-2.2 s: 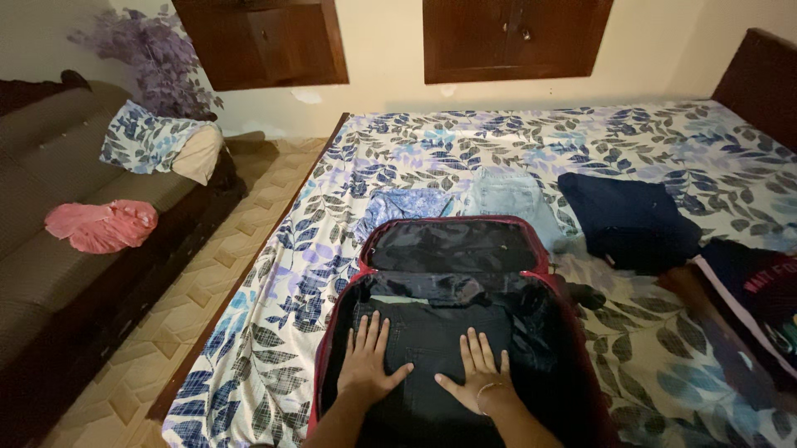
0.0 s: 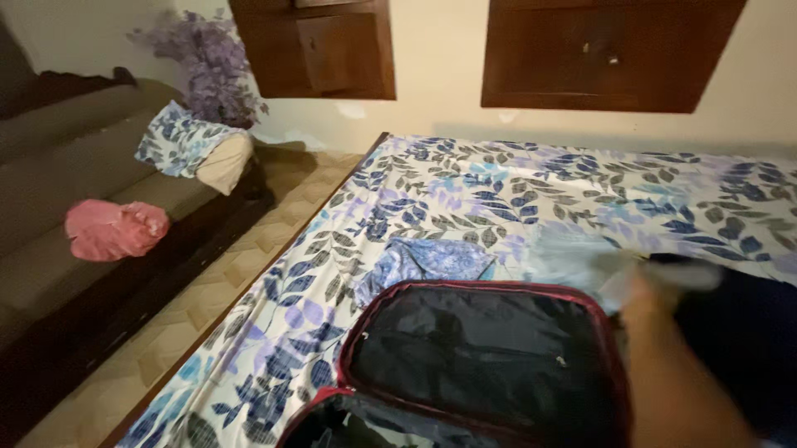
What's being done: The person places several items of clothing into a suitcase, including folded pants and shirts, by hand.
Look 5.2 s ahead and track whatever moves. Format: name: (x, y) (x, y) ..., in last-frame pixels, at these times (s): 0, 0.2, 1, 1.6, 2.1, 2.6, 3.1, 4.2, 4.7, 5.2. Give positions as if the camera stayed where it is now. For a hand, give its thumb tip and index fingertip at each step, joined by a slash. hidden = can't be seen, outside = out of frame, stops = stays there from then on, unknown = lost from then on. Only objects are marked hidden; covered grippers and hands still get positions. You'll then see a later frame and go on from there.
light blue folded jeans: (592, 264) (671, 218) outside outside outside outside outside outside outside outside
right hand: (638, 224)/(657, 224) (691, 172)/(719, 166) outside outside outside outside outside outside outside outside

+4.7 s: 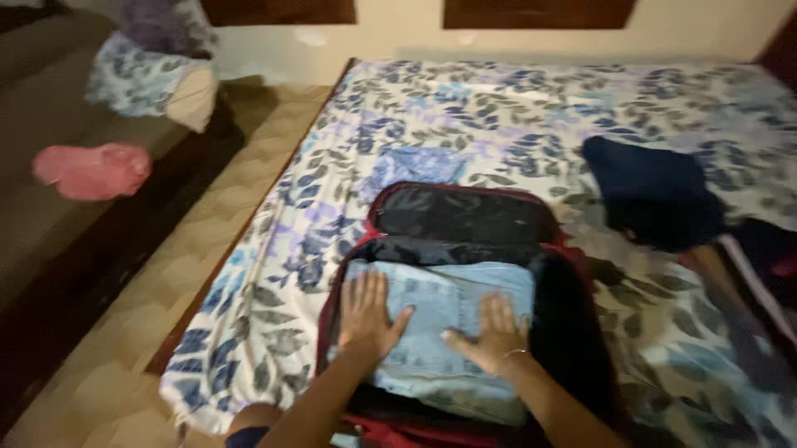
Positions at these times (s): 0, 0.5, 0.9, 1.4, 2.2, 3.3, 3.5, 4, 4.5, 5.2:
black graphic T-shirt: (770, 261) (770, 261) (770, 261) outside outside (467, 256) (469, 325) (470, 311) (478, 233) (455, 329)
left hand: (413, 308)/(380, 270) (424, 338)/(384, 285) (417, 334)/(378, 281) (397, 345)/(368, 291) (380, 338)/(355, 301) (471, 329)/(466, 302) (441, 400)/(450, 350) (439, 344)/(443, 326) (389, 219)/(409, 186) (403, 349)/(403, 329)
right hand: (444, 337)/(489, 294) (437, 373)/(476, 316) (436, 366)/(469, 314) (778, 295)/(796, 295) outside (500, 328)/(505, 283) (473, 393)/(473, 347) (520, 363)/(526, 302) (562, 233)/(543, 199) (491, 356)/(494, 349)

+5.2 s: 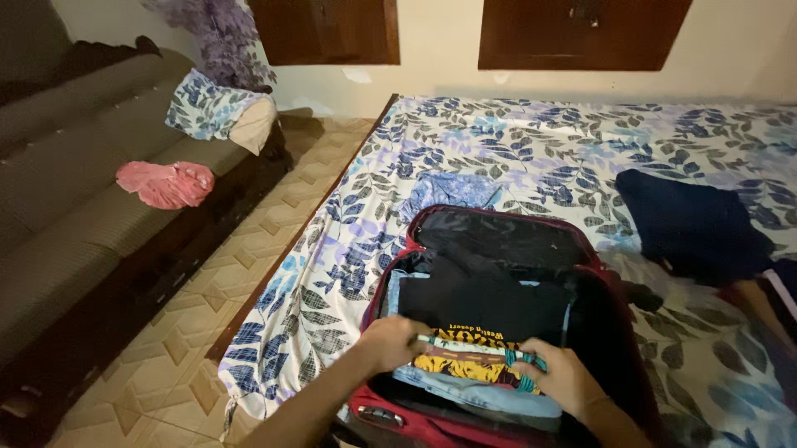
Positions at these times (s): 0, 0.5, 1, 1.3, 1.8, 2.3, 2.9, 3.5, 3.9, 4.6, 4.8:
black graphic T-shirt: (479, 321) (482, 308) (480, 318) (481, 314) (483, 330) (476, 316) (529, 277) (574, 311) (580, 313) (580, 321) (579, 321)
left hand: (431, 353)/(431, 335) (442, 355)/(448, 333) (447, 331)/(443, 320) (447, 358)/(448, 325) (454, 306)/(453, 297) (464, 337)/(463, 299) (531, 282)/(511, 268) (586, 334)/(538, 300) (581, 346)/(575, 294) (572, 350)/(578, 319) (569, 340)/(578, 317)
right hand: (516, 368)/(519, 362) (501, 373)/(501, 349) (506, 341)/(503, 332) (496, 360)/(494, 327) (506, 325)/(506, 322) (494, 347)/(491, 299) (537, 338)/(566, 304) (568, 377)/(571, 366) (545, 387)/(566, 384) (538, 395)/(566, 394) (539, 394)/(560, 388)

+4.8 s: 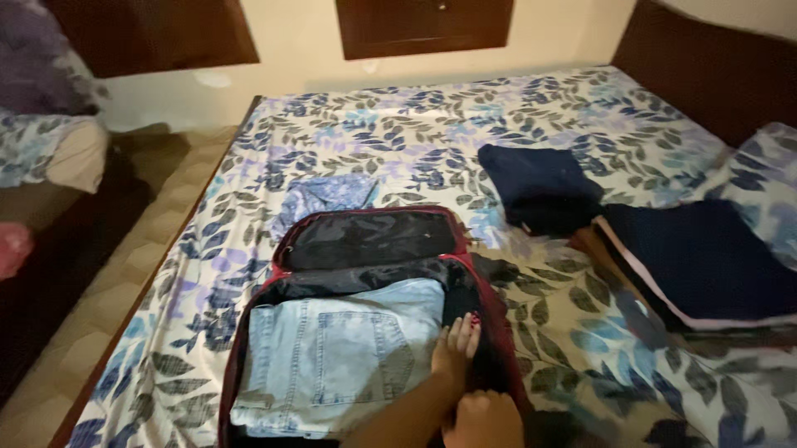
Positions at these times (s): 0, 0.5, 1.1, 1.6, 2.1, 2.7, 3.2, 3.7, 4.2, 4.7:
black graphic T-shirt: (476, 336) (474, 349) (472, 328) (495, 397) stops
navy blue shirt: (697, 261) (697, 261) (697, 254) (677, 227) (618, 279) (442, 304) (413, 292) (402, 344) (405, 303) (385, 379)
left hand: (474, 344)/(480, 319) (484, 390)/(458, 338) (474, 376)/(451, 328) (468, 348)/(454, 318) (625, 357)/(544, 243) (430, 354)/(383, 289) (321, 272)/(322, 239) (324, 328)/(335, 298) (294, 292)/(312, 264) (318, 423)/(333, 391)
right hand: (444, 421)/(465, 409) (582, 332)/(579, 321) (680, 317)/(678, 302) (713, 241)/(715, 234) (694, 153)/(689, 152) (499, 201)/(500, 187) (495, 196)/(492, 188) (478, 261)/(480, 245) (511, 244)/(507, 233) (498, 388)/(490, 382)

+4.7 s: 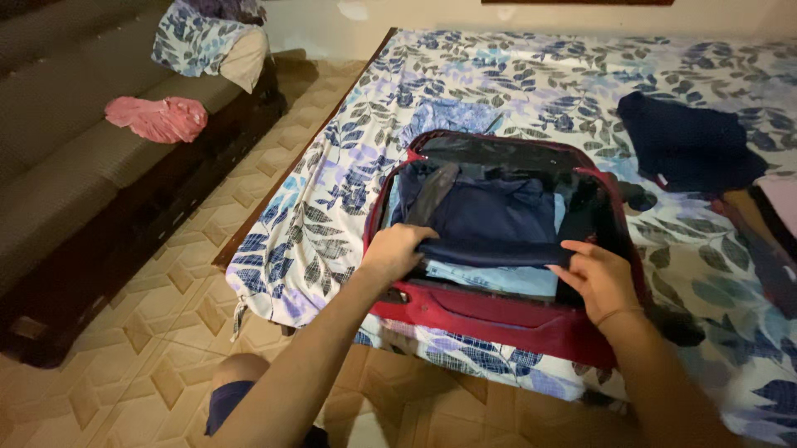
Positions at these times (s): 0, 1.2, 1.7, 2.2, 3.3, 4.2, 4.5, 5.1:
navy blue shirt: (479, 221) (468, 164) (456, 146) (462, 167) (463, 123) (455, 135) (445, 125) (461, 123)
left hand: (420, 257)/(434, 236) (444, 250)/(435, 222) (417, 245)/(421, 238) (426, 255)/(428, 255) (430, 211)/(435, 203) (422, 203)/(430, 195) (426, 222)/(433, 207) (444, 194)/(448, 189)
right hand: (574, 261)/(567, 256) (508, 266)/(508, 246) (503, 249)/(491, 245) (519, 277)/(511, 273) (513, 231)/(501, 214) (505, 221)/(497, 206) (485, 218)/(484, 196) (508, 243)/(492, 200)

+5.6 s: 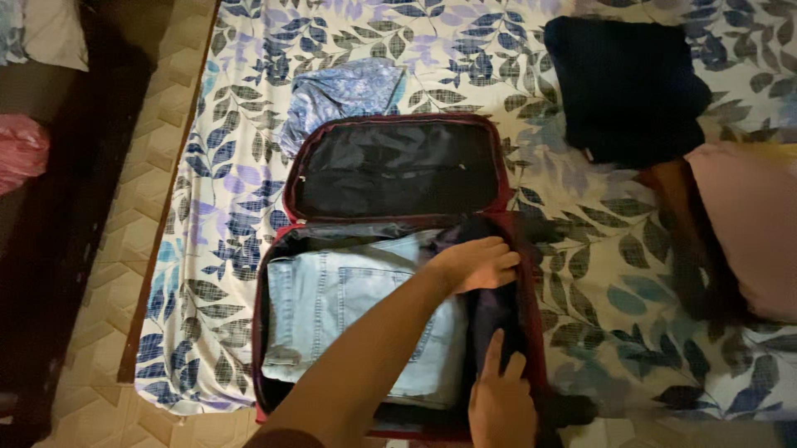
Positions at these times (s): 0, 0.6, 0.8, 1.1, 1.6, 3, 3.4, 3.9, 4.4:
navy blue shirt: (493, 311) (491, 318) (487, 331) (491, 327) (464, 308) (464, 308) (464, 308) (464, 308) hidden
red suitcase with black lining: (396, 274) (396, 274) (396, 274) (396, 274) (396, 274) (367, 238) (369, 230) (350, 210) (350, 210)
left hand: (493, 278)/(504, 275) (489, 271)/(499, 245) (500, 294)/(498, 249) (506, 278)/(496, 243) (336, 320)/(308, 294) (194, 294)/(175, 285) (192, 306)/(181, 293) (396, 318)/(375, 284) outside
right hand: (478, 383)/(501, 333) (472, 382)/(497, 344) (460, 391)/(490, 345) (464, 387)/(496, 343) (508, 356)/(544, 326) (467, 301)/(485, 274) (463, 297)/(482, 270) (504, 328)/(510, 309) outside

